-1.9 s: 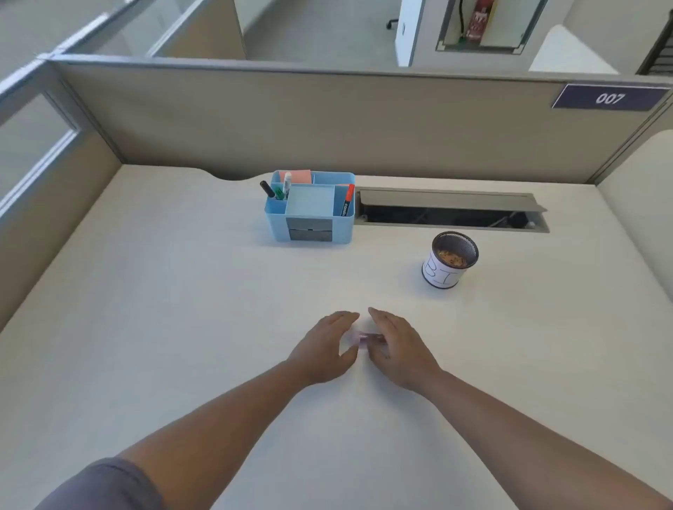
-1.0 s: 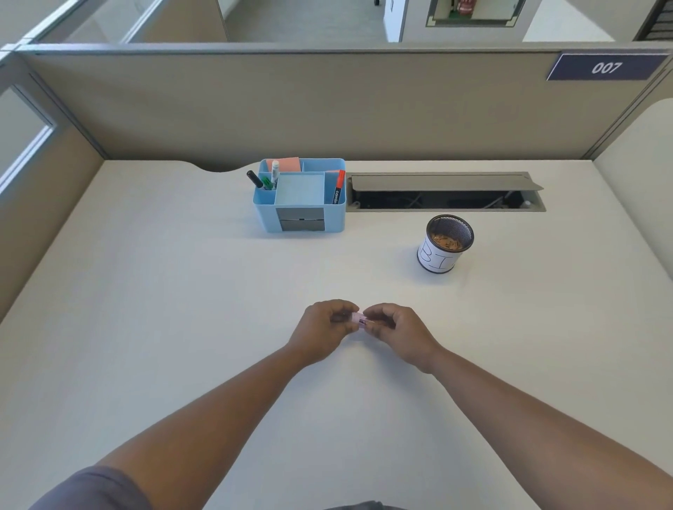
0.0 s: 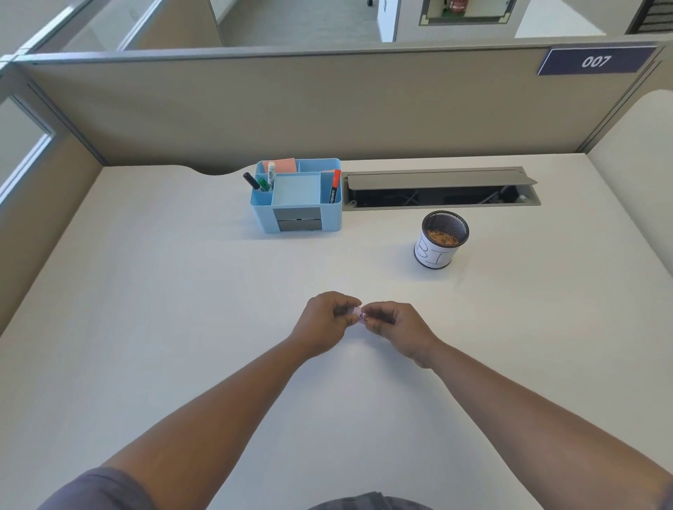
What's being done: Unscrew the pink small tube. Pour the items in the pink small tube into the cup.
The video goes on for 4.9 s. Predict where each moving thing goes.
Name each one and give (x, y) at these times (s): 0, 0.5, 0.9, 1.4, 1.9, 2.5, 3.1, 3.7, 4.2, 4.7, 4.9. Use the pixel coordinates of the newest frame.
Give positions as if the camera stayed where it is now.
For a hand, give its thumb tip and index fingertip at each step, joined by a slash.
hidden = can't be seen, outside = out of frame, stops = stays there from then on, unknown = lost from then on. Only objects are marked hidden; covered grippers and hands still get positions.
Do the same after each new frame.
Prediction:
small translucent pink tube: (366, 314) (368, 305) (412, 260) (461, 230) (460, 228) (452, 221) (448, 221) (448, 217) stops
small pink tube cap: (356, 312) (352, 291) (360, 291) (359, 284) stops
left hand: (355, 314)/(357, 306) (356, 298)/(352, 290) (361, 290)/(359, 288) (360, 285)/(358, 284) stops
right hand: (366, 323)/(360, 315) (370, 318)/(368, 310) (412, 268)/(410, 260) (458, 235)/(463, 226) (459, 234)/(472, 220) (453, 219)/(454, 215) (448, 218)/(450, 212) (449, 213)/(453, 202) (448, 215)/(456, 202) (448, 214)/(463, 195) (449, 216)/(473, 185)

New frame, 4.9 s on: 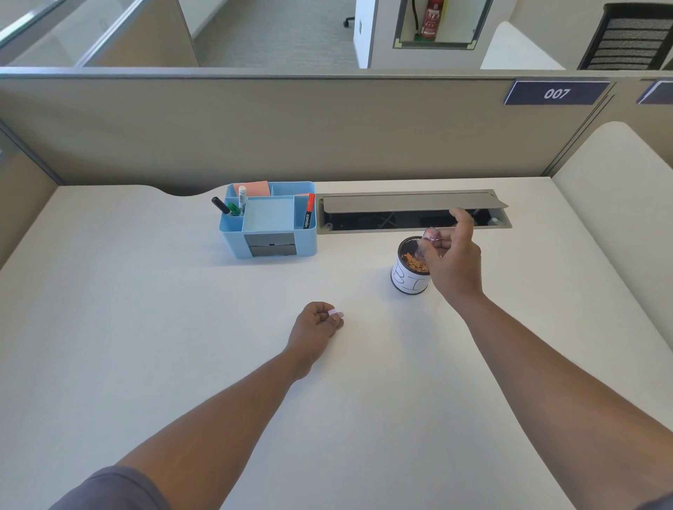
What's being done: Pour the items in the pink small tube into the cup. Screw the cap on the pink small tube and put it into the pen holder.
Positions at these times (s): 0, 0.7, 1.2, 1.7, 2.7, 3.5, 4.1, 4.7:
small translucent pink tube: (425, 242) (424, 240) (420, 246) (420, 243) (426, 240) (420, 245) (363, 304) (344, 328)
small pink tube cap: (335, 313) (335, 312) (335, 312) (335, 313) (335, 313) (335, 314) (328, 328) (320, 329)
left hand: (335, 314)/(334, 314) (334, 314)/(334, 314) (335, 313)/(334, 313) (335, 314)/(334, 314) (335, 313)/(334, 314) (335, 316)/(334, 315) (332, 332)/(329, 327) (320, 332)/(320, 326)
right hand: (424, 243)/(447, 214) (424, 241)/(429, 227) (423, 241)/(423, 236) (423, 240)/(425, 233) (427, 238)/(441, 223) (431, 241)/(437, 237) (374, 308)/(378, 297) (357, 329)/(360, 322)

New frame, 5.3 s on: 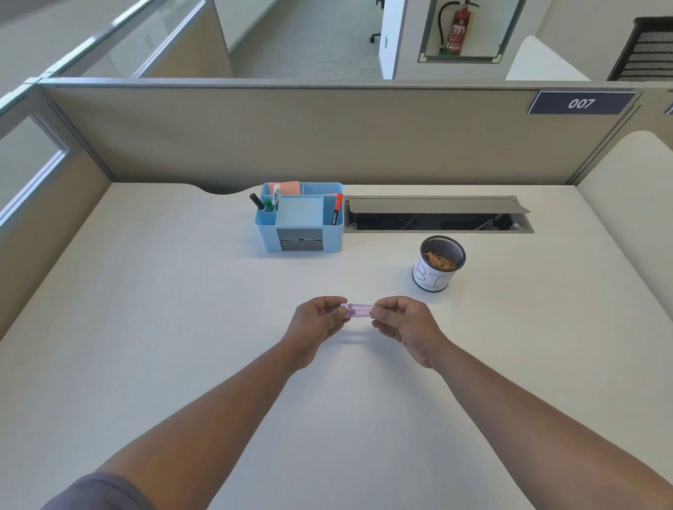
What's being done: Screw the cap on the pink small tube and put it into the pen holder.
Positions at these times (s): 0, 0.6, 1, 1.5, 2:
small translucent pink tube: (362, 310) (360, 295) (354, 298) (325, 225) (303, 213)
small pink tube cap: (346, 310) (344, 292) (340, 290) (310, 222) (288, 212)
left hand: (345, 310)/(345, 304) (344, 293)/(344, 286) (334, 291)/(339, 281) (314, 302)/(328, 291) (313, 295)/(326, 284)
right hand: (372, 313)/(375, 308) (368, 301)/(371, 296) (362, 303)/(357, 296) (333, 226)/(331, 228) (311, 215)/(309, 217)

